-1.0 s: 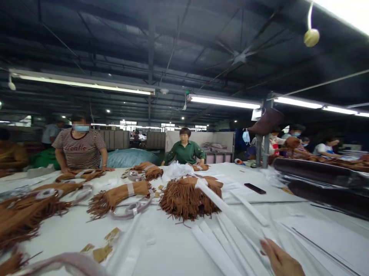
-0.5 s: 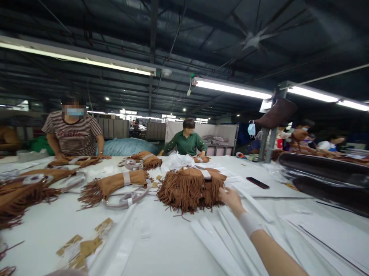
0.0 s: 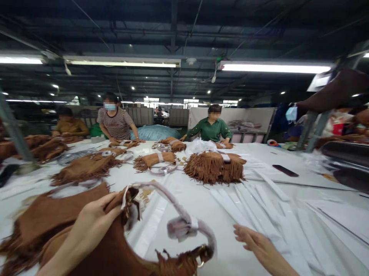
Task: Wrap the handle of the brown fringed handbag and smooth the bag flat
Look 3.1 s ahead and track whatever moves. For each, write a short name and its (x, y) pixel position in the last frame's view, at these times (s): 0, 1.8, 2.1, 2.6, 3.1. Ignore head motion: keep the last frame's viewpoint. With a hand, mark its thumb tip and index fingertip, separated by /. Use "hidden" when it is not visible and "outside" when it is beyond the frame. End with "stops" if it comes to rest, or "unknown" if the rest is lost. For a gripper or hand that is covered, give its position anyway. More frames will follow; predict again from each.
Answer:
left hand: (122, 204)/(119, 198) outside unknown

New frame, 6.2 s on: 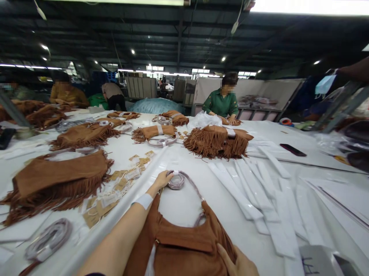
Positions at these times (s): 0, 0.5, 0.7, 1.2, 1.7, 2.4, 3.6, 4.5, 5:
brown fringed handbag: (184, 251) (180, 271) outside (180, 256) (180, 266) (172, 253) (165, 262) (173, 254) (175, 248)
left hand: (175, 173)/(173, 174) (129, 207)/(129, 201) outside/(116, 247) (137, 246)/(142, 233) outside/(110, 267) outside outside/(146, 272) outside/(157, 272) outside/(158, 264)
right hand: (221, 243)/(223, 249) (225, 250)/(226, 254) (226, 269)/(228, 266) (223, 246)/(224, 248) outside (171, 275)/(168, 267) (165, 269)/(165, 274) (186, 263)/(189, 270) outside/(186, 263)

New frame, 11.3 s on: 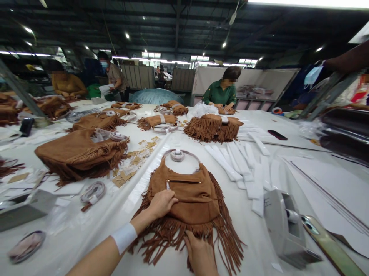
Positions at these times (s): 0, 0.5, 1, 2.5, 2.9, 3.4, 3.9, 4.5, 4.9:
left hand: (176, 198)/(172, 201) (176, 199)/(173, 202) (180, 224)/(175, 206) (183, 214)/(178, 205) (188, 217)/(187, 207) (176, 207)/(176, 203) (173, 198)/(168, 197) (173, 218)/(179, 214) (176, 235)/(187, 227)

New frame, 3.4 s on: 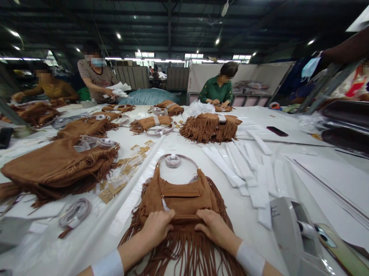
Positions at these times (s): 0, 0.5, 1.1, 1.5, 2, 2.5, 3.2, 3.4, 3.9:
brown fringed handbag: (180, 205) (178, 205) (178, 209) (179, 209) (179, 209) (180, 209) (179, 209) (179, 212) (178, 214)
left hand: (170, 226)/(171, 220) (167, 215)/(162, 214) (165, 245)/(173, 238) (171, 263)/(183, 251) (173, 262)/(182, 254) (176, 265)/(183, 256) (175, 258)/(176, 256) (165, 255)/(165, 256) (167, 257)/(173, 254)
right hand: (198, 226)/(199, 224) (199, 223)/(196, 213) (192, 255)/(184, 252) (195, 258)/(186, 255) (197, 260)/(187, 256) (198, 260)/(189, 257) (197, 259)/(186, 253) (199, 268)/(196, 261) (206, 261)/(199, 257)

